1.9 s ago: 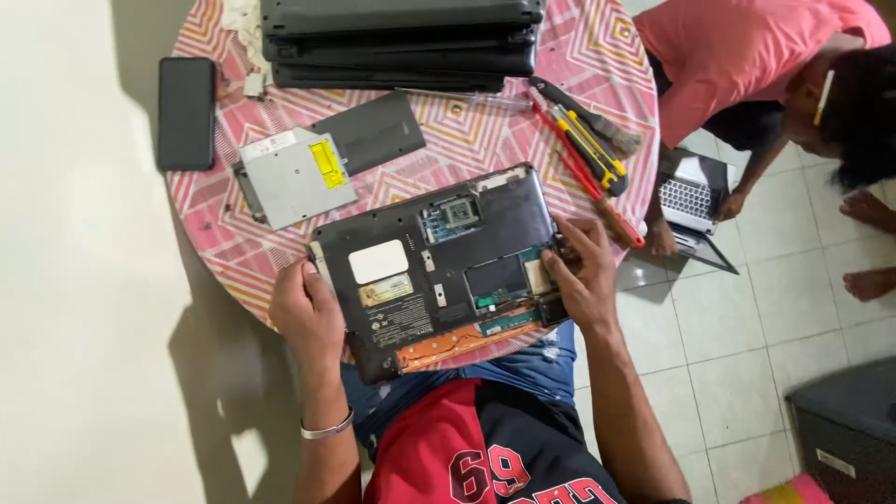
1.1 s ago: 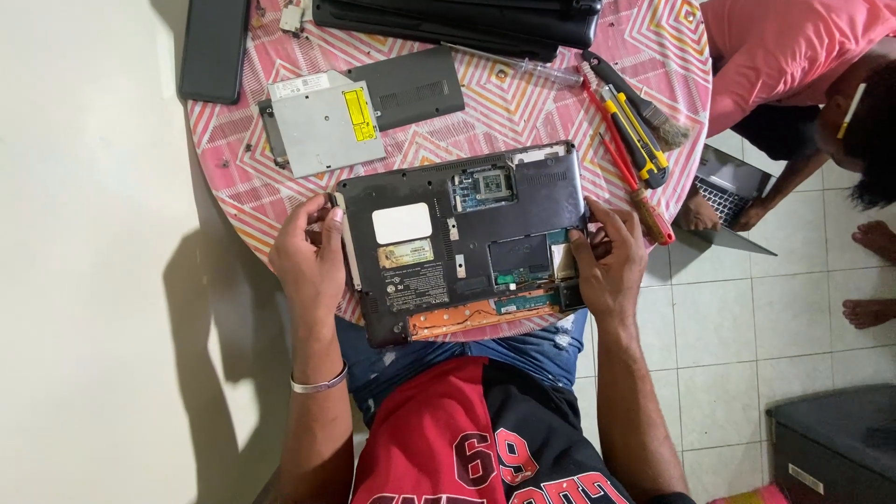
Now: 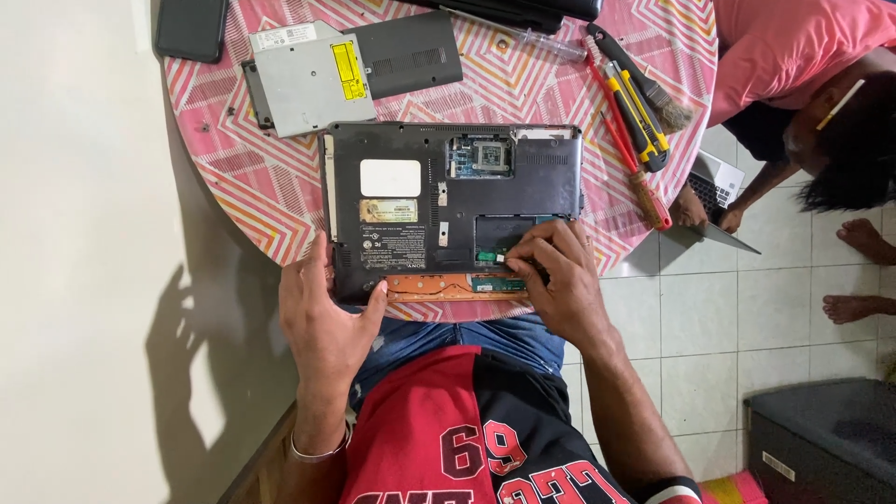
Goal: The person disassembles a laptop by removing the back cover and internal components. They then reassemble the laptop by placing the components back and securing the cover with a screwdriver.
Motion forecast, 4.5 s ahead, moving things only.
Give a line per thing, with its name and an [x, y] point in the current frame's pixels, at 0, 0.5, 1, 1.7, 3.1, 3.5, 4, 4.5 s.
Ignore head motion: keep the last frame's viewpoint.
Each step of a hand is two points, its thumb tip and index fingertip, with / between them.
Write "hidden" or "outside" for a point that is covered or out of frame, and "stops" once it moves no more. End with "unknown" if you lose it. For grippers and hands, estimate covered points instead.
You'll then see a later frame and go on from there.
left hand: [380, 286]/[323, 237] [366, 305]/[331, 280] [353, 302]/[332, 287] [325, 229]/[316, 194] [368, 202]/[336, 169] [372, 202]/[336, 166] [361, 217]/[323, 156] [362, 230]/[321, 151]
right hand: [511, 261]/[509, 260] [546, 248]/[578, 205] [568, 243]/[587, 195] [559, 245]/[573, 187] [548, 177]/[581, 170] [563, 179]/[591, 168] [566, 177]/[597, 144] [581, 156]/[599, 149]

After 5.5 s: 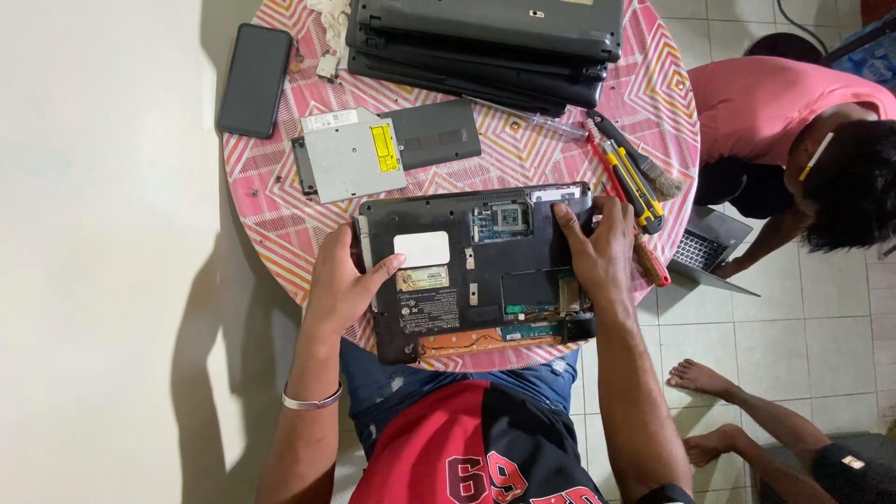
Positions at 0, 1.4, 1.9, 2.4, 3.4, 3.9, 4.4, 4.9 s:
gray laptop with tan sticker: [487, 24] outside outside [510, 151] [488, 272] [487, 275] [503, 273] [538, 117]
black laptop with white barcode label: hidden [477, 51] [475, 39] hidden hidden hidden hidden [486, 279]
left hand: [405, 255]/[366, 238] outside outside [342, 179]/[350, 164] [340, 279]/[360, 290] [351, 282]/[350, 283] [396, 264]/[354, 256] [430, 94]/[361, 75]
right hand: [557, 208]/[590, 209] outside outside [609, 178]/[621, 131] [586, 278]/[614, 234] [582, 249]/[614, 247] [600, 235]/[615, 247] [671, 74]/[655, 111]

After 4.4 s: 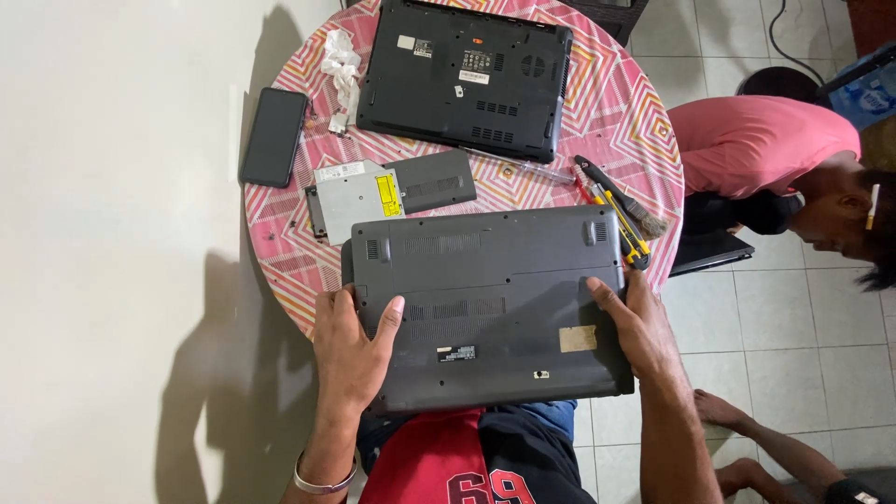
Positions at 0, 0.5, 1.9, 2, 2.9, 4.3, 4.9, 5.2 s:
black laptop with exposed orange battery bay: hidden hidden hidden hidden hidden [528, 340] [645, 323] [725, 255]
gray laptop with tan sticker: [490, 308] [514, 175] [476, 54] stops
black laptop with white barcode label: hidden [476, 312] [476, 312] [476, 312] [452, 341] [390, 293] [335, 283] [348, 312]
left hand: [395, 299]/[358, 291] [423, 153]/[366, 134] [352, 105]/[343, 102] [336, 204]/[324, 194] [355, 342]/[352, 312] [275, 346]/[272, 305] [233, 336]/[212, 309] [241, 362]/[229, 326]
right hand: [581, 273]/[600, 281] [634, 133]/[625, 162] [602, 84]/[607, 82] [614, 162]/[614, 156] [572, 304]/[572, 307] [562, 326]/[564, 283] [726, 366]/[729, 345] [800, 307]/[807, 293]

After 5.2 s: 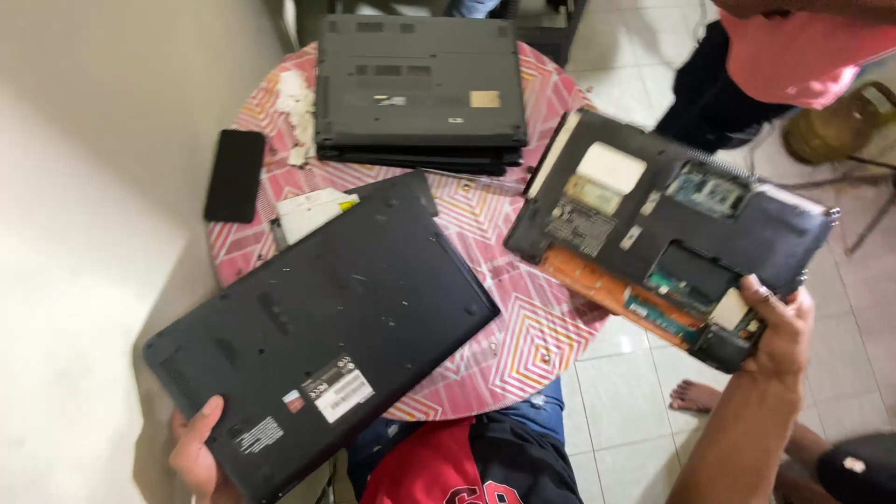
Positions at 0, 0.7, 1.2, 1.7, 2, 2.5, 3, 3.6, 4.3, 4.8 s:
black laptop with exposed orange battery bay: [669, 238] [466, 75] [450, 82] [450, 82] [455, 91] [437, 103] [436, 105] [443, 84] stops
black laptop with white barcode label: [322, 336] [424, 332] [427, 328] [438, 324] [436, 325] [440, 325] [443, 326] [436, 330] [433, 333] [463, 350]
left hand: [215, 400]/[202, 365] [334, 340]/[337, 317] [340, 335]/[334, 326] [347, 334]/[319, 335] [307, 353]/[318, 334] [374, 418]/[319, 349] [370, 420]/[325, 352] [284, 292]/[254, 265] [303, 245]/[289, 201] [298, 259]/[283, 223]
right hand: [744, 278]/[750, 265] [538, 71]/[546, 63] [513, 68]/[524, 67] [519, 60]/[550, 68] [534, 67]/[560, 65] [520, 139]/[539, 104] [504, 138]/[541, 89] [537, 316]/[554, 286] [533, 323]/[548, 293] outside/[532, 452]

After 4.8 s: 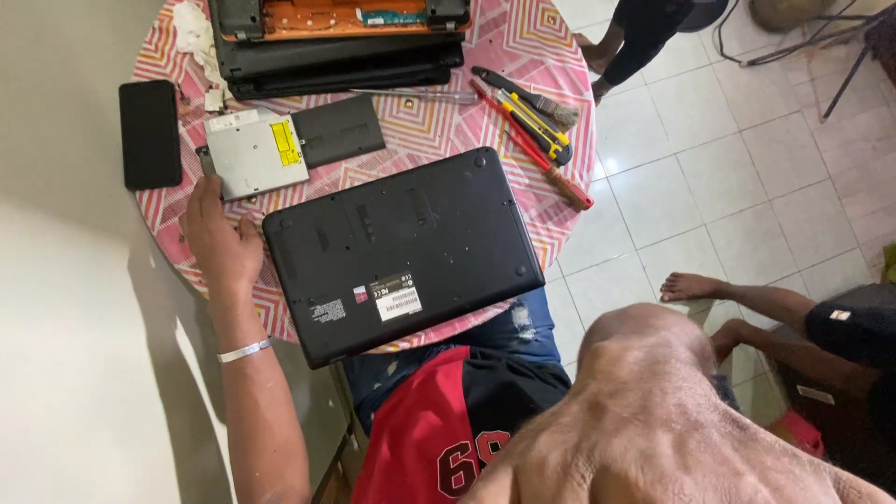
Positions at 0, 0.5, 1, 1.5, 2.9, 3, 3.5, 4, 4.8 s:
left hand: [245, 217]/[217, 180] [263, 258]/[251, 239] [286, 250]/[274, 257] [262, 226]/[243, 229] [265, 260]/[265, 239] stops
right hand: [498, 387]/[474, 329] [542, 248]/[523, 199] [513, 239]/[524, 209] [525, 230]/[525, 203] [532, 229]/[522, 212] [532, 221]/[523, 204] [441, 73]/outside [414, 187]/[399, 148] [392, 304]/[353, 287]

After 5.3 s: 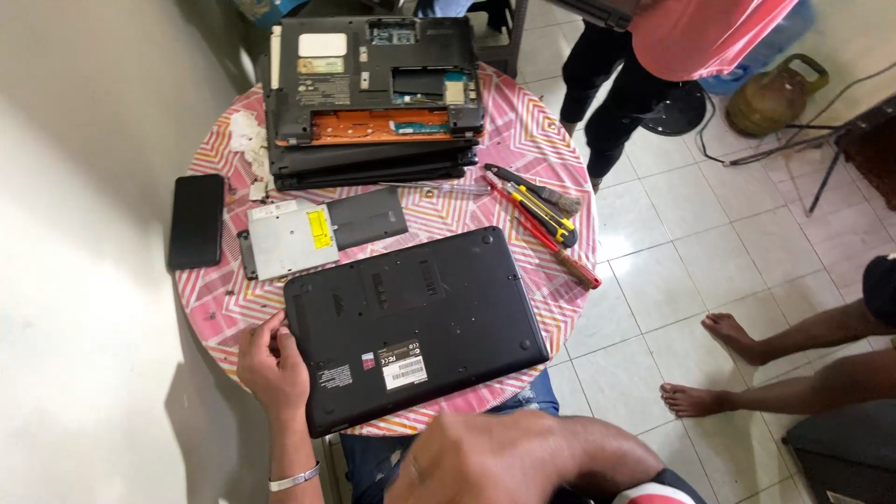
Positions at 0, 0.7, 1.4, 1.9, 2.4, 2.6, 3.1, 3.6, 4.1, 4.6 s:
black laptop with white barcode label: [416, 329] [380, 340] stops
gray Acer laptop: [595, 11] [595, 11] [346, 67] [347, 73] [321, 130] [231, 234] [148, 385] [263, 394] [314, 351] [381, 331]
left hand: [277, 331]/[280, 315] [275, 331]/[277, 315] [276, 325]/[280, 316] [272, 324]/[275, 313] [222, 274]/[255, 255] [279, 274]/[274, 247] [321, 368]/[306, 338] [312, 346]/[330, 313] [336, 326]/[320, 286] [285, 252]/[227, 256]
right hand: [433, 430]/[399, 433] [503, 219]/[497, 207] [483, 82]/[488, 94] [489, 85]/[493, 97] [505, 150]/[502, 145] [514, 201]/[507, 188] [525, 228]/[497, 231] [512, 262]/[507, 215] [523, 249]/[523, 208] [513, 253]/[513, 212]

